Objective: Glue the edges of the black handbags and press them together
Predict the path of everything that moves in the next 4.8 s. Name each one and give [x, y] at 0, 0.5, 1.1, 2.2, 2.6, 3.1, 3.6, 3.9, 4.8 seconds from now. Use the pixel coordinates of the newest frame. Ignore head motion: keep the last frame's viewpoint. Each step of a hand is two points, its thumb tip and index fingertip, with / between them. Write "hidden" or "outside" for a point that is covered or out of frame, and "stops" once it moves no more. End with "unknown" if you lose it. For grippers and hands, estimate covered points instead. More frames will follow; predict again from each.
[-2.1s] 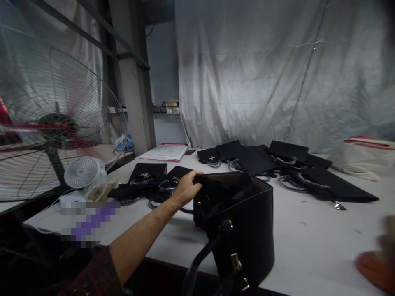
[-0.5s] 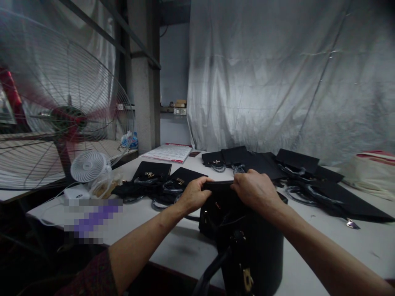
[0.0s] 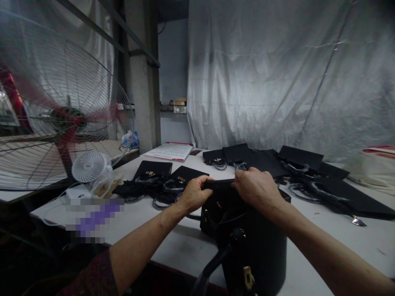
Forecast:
black handbag with gold clasp: [246, 235] [247, 236] [248, 238] [250, 236] [250, 230] [251, 232] [251, 236] [251, 235] [241, 220]
left hand: [212, 193]/[217, 184] [217, 184]/[216, 189] [218, 187]/[216, 193] [237, 188]/[233, 188] [237, 190]/[234, 191] [258, 190]/[252, 190] [260, 191]/[262, 190] [267, 192]/[260, 191] [228, 176]/[229, 165]
right hand: [235, 182]/[239, 184] [239, 182]/[242, 180] [246, 182]/[242, 179] [262, 184]/[260, 180] [264, 183]/[261, 186] [277, 188]/[270, 182] [274, 184]/[271, 183] [273, 185]/[269, 184] [272, 229]/[281, 203]

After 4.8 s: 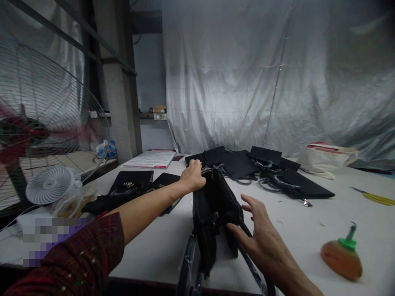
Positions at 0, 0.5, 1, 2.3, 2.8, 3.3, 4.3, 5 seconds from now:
black handbag with gold clasp: [215, 218] [229, 209] [227, 209] [228, 212] [227, 212] [226, 213] [226, 214] [233, 211]
left hand: [203, 179]/[203, 169] [215, 180]/[222, 175] [216, 178]/[217, 179] [215, 173]/[214, 174] [214, 172]/[213, 174] [213, 172]/[211, 173] [212, 171]/[209, 173] [203, 186]/[205, 171]
right hand: [235, 221]/[243, 197] [255, 206]/[255, 193] [256, 201]/[251, 191] [246, 183]/[248, 184] [241, 180]/[238, 181] [233, 178]/[231, 178] [221, 174]/[220, 175] [233, 181]/[231, 183]

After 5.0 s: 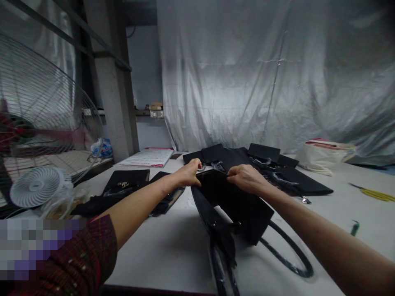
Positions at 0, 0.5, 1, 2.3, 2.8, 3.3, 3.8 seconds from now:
left hand: [200, 185]/[202, 169] [211, 180]/[208, 171] [209, 173]/[212, 173] [212, 174]/[214, 175] [213, 173]/[214, 173] [214, 172]/[214, 172] [214, 187]/[212, 170]
right hand: [231, 179]/[228, 181] [230, 178]/[228, 180] [231, 179]/[228, 180] [233, 176]/[230, 177] [234, 177]/[230, 178] [223, 173]/[220, 172] [219, 172]/[216, 172]

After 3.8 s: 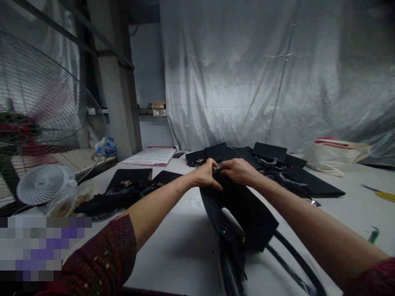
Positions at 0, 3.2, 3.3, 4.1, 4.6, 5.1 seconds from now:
black handbag with gold clasp: [237, 216] hidden [231, 230] [231, 230] [229, 238] [231, 237]
right hand: [224, 172]/[220, 172] [261, 198]/[258, 198] [272, 204]/[269, 205] [243, 175]/[245, 179] [230, 186]/[230, 185] [235, 186]/[236, 191]

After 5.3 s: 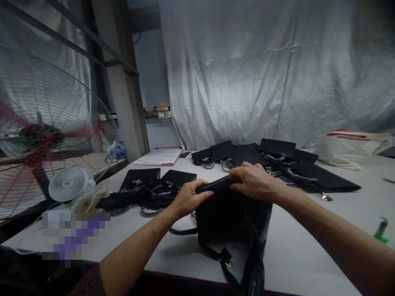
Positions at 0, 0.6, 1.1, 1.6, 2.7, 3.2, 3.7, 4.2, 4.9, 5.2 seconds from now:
left hand: [212, 194]/[212, 189] [213, 193]/[214, 192] [212, 188]/[212, 193] [213, 190]/[213, 195] [232, 182]/[232, 184] [233, 182]/[233, 184] [235, 183]/[231, 184] [244, 182]/[237, 183] [222, 181]/[222, 181] [228, 179]/[231, 177]
right hand: [233, 185]/[233, 183] [233, 177]/[238, 184] [232, 177]/[237, 184] [239, 175]/[242, 182] [244, 177]/[244, 182] [254, 177]/[253, 182] [253, 176]/[253, 180] [251, 176]/[253, 180] [241, 173]/[246, 177] [239, 181]/[242, 182]

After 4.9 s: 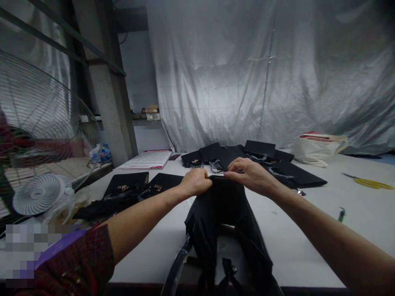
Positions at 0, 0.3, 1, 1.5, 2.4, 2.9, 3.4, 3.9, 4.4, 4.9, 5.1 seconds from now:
black handbag with gold clasp: [225, 231] [224, 231] [223, 229] [219, 213] [219, 214] [218, 214] [218, 214] [216, 213] [217, 215] stops
left hand: [209, 182]/[209, 183] [215, 181]/[218, 179] [215, 178]/[214, 177] [191, 180]/[191, 173] [203, 175]/[201, 175] [200, 173]/[201, 174] [199, 173]/[200, 174] [198, 173]/[200, 174] stops
right hand: [226, 175]/[230, 179] [224, 182]/[227, 183] [229, 174]/[231, 175] [242, 186]/[242, 178] [243, 188]/[242, 185] [242, 182]/[239, 178] [239, 180]/[237, 182] [224, 176]/[224, 177] [210, 175]/[209, 171] [207, 175]/[205, 173] [207, 174]/[204, 174]

